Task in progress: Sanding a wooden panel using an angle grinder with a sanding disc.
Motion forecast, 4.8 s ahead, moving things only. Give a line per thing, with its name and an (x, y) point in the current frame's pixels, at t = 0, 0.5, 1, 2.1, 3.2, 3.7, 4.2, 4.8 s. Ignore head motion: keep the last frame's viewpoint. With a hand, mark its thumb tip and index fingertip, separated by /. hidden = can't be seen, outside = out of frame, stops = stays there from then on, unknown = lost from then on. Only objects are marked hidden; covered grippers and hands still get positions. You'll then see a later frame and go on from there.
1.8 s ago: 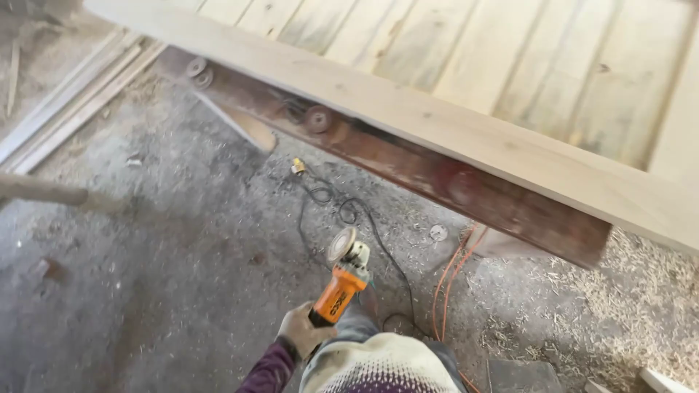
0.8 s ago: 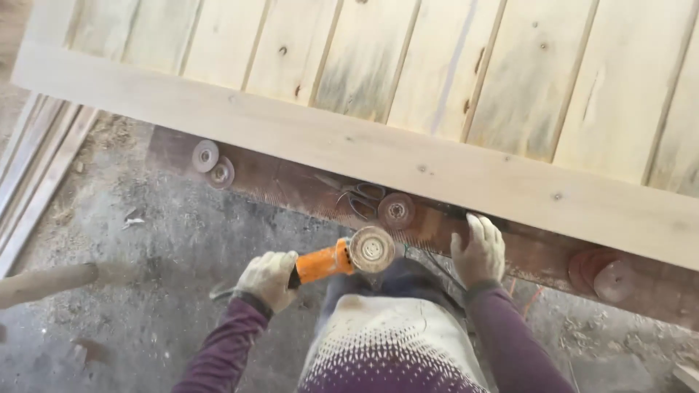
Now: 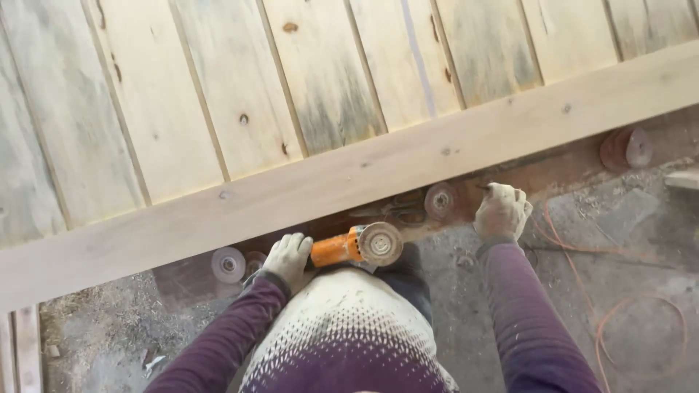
orange angle grinder: (345, 247) (372, 236) (376, 232) (378, 234) (377, 225) (370, 227) (366, 225) (340, 244)
black spanner wrench: (485, 189) (415, 294) (383, 262) (398, 248) (393, 213) (381, 217) (378, 211) (494, 225)
worn tan sanding disc: (380, 243) (384, 235) (386, 238) (382, 246) (385, 229) (377, 230) (375, 222) (462, 220)
small metal lock nut: (380, 245) (384, 235) (385, 240) (384, 248) (387, 230) (378, 230) (376, 222) (462, 220)
left hand: (313, 267)/(311, 237) (371, 261)/(382, 219) (376, 255)/(373, 224) (370, 254)/(376, 224) (366, 230)/(375, 208) (369, 245)/(375, 213) (370, 243)/(372, 206) (297, 267)/(290, 250)
right hand: (484, 194)/(487, 188) (419, 284)/(414, 281) (381, 265)/(375, 275) (395, 244)/(414, 247) (383, 223)/(390, 201) (388, 224)/(393, 202) (386, 215)/(394, 210) (471, 227)/(471, 229)

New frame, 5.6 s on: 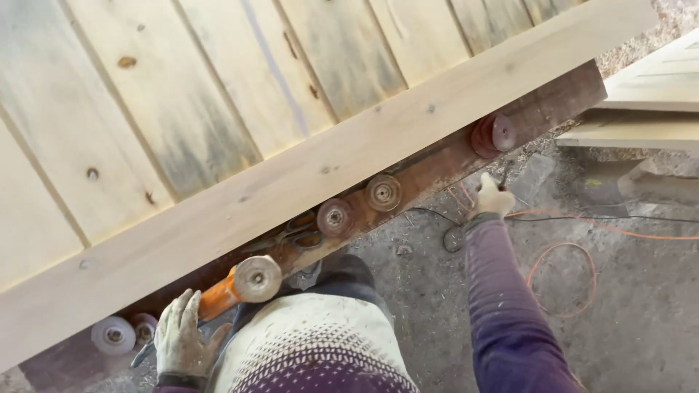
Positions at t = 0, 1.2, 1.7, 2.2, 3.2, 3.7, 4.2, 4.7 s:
orange angle grinder: (222, 296) (246, 289) (251, 293) (242, 320) hidden hidden hidden hidden
black spanner wrench: (503, 180) (509, 169) (362, 287) (251, 323) (238, 322) (234, 325) (237, 342) (335, 281)
dark red sanding disc: hidden (469, 157) (331, 268) (261, 303) (239, 311) (248, 323) (251, 335) (247, 316)
left hand: (229, 324)/(196, 291) (248, 309)/(224, 272) (241, 283)/(241, 253) (254, 305)/(257, 269) (232, 313)/(237, 286) (237, 323)/(250, 296) (237, 332)/(251, 307) (237, 316)/(245, 288)
right hand: (486, 170)/(485, 174) (486, 170)/(483, 173) (357, 274)/(360, 270) (270, 311)/(285, 306) (240, 316)/(266, 301) (244, 332)/(263, 312) (252, 338)/(267, 323) (353, 274)/(360, 267)

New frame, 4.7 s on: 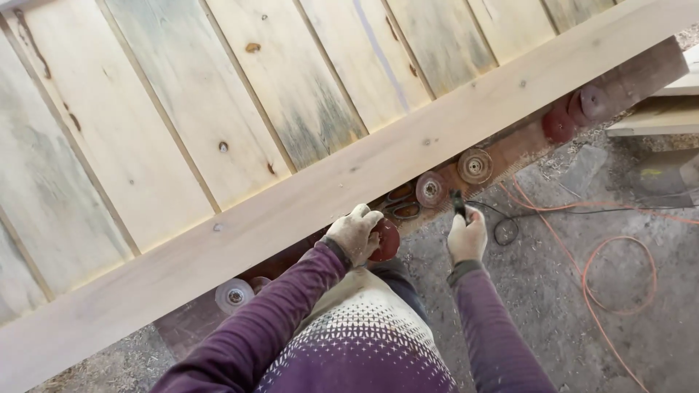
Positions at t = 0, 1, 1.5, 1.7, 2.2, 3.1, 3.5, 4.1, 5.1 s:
black spanner wrench: (459, 206) (468, 173) stops
dark red sanding disc: (382, 239) (391, 229) (392, 235) (388, 241) (388, 248) (408, 257) (408, 254) stops
small metal lock nut: (475, 166) (506, 152) (417, 217) hidden hidden hidden hidden hidden hidden
left hand: (376, 238)/(379, 217) (384, 225)/(385, 207) (383, 228)/(391, 212) (381, 235)/(389, 218) (381, 243)/(388, 220) (390, 265)/(391, 237) (388, 261)/(391, 232) stops
right hand: (458, 214)/(461, 209) (485, 168)/(494, 158) (401, 234)/(408, 230) (389, 246)/(398, 243) (391, 254)/(401, 249) (408, 261)/(413, 268) (409, 258)/(404, 265) (406, 258)/(403, 268) (412, 247)/(426, 222)

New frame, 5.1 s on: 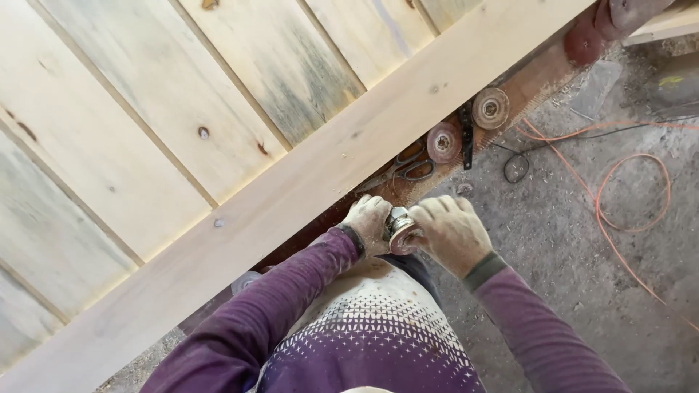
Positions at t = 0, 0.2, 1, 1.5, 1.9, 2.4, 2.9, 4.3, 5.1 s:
orange angle grinder: (394, 223) (396, 223) (374, 216) (357, 213) (353, 220) (353, 218) (347, 219) (342, 211) (336, 214)
dark red sanding disc: (406, 238) (408, 237) (385, 230) (376, 226) (378, 230) (371, 227) (366, 230) (360, 220) (354, 225)
left hand: (391, 247)/(388, 215) (393, 246)/(390, 216) (370, 235)/(372, 204) (364, 233)/(359, 205) (360, 239)/(353, 212) (365, 236)/(354, 210) (347, 243)/(342, 208) (350, 232)/(339, 200) (352, 240)/(336, 205)
right hand: (414, 234)/(427, 204) (412, 249)/(418, 229) (387, 231)/(392, 225) (387, 225)/(389, 222) (389, 231)/(396, 204) (379, 222)/(375, 218) (372, 239)/(369, 225) (372, 229)/(371, 223) (359, 236)/(355, 235)

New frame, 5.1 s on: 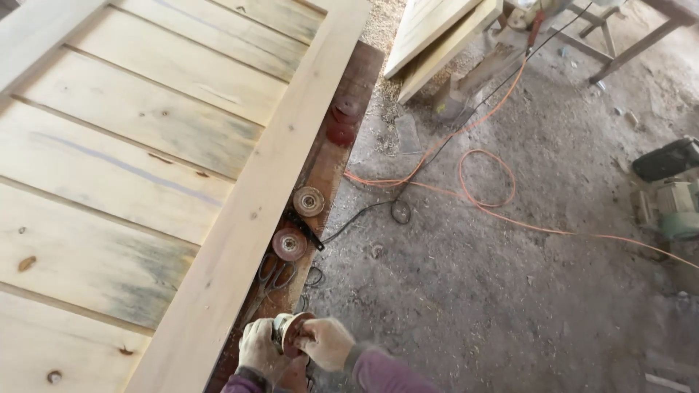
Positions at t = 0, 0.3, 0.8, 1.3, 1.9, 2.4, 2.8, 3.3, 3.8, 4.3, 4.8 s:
black spanner wrench: (306, 230) (306, 230) (306, 230) (306, 230) (306, 230) (306, 230) (306, 230) (306, 230) (306, 230) (320, 209) (314, 312)
dark red sanding disc: (297, 334) (294, 336) (295, 329) (298, 328) (303, 322) (292, 330) (288, 329) (283, 325) (285, 328) (295, 324) (295, 336)
left hand: (302, 348)/(278, 323) (286, 345)/(271, 322) (300, 342)/(275, 322) (299, 342)/(279, 316) (298, 339)/(282, 311) (296, 342)/(282, 315) (298, 342)/(279, 314) (293, 335)/(278, 311) (295, 334)/(275, 312) (291, 340)/(275, 309) (291, 355)/(275, 324)
right hand: (302, 343)/(301, 343) (295, 325)/(289, 333) (298, 327)/(298, 320) (304, 318)/(305, 304) (312, 322)/(313, 314) (274, 321)/(287, 317) (287, 301)/(298, 299) (277, 301)/(286, 310) (305, 287)/(300, 307) (313, 211)/(326, 201) (325, 306)/(332, 304)

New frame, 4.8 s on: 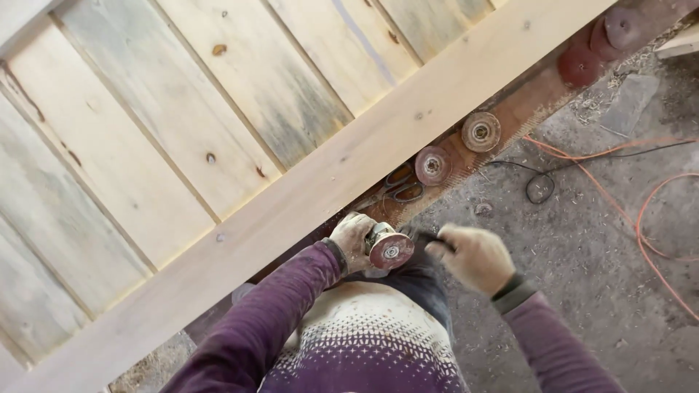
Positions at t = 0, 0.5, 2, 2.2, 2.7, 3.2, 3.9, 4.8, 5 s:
orange angle grinder: (375, 240) (384, 242) (369, 267) (352, 299) (377, 343) outside outside outside outside
black spanner wrench: (429, 240) (414, 256) (463, 161) (506, 183) stops
dark red sanding disc: (391, 251) (399, 254) (393, 267) (361, 243) (357, 258) (382, 304) (376, 359) (401, 377) (405, 373)
metal scissors: (393, 189) (393, 189) (393, 189) (393, 189) (437, 214) (493, 290) (503, 364) outside outside
small metal lock nut: (391, 252) (398, 257) (393, 267) (359, 244) hidden hidden hidden hidden hidden
left hand: (382, 265)/(376, 233) (386, 265)/(382, 231) (362, 287)/(358, 240) (365, 309)/(371, 264) (338, 303)/(388, 282) (317, 321)/(396, 349) (357, 385)/(403, 349) outside/(429, 379) (385, 390)/(428, 374)
right hand: (436, 240)/(443, 241) (406, 264)/(425, 257) (456, 182)/(473, 158) (454, 187)/(461, 164) (457, 201)/(457, 195) (491, 311)/(466, 280) (471, 374)/(471, 328) outside/(518, 388) outside

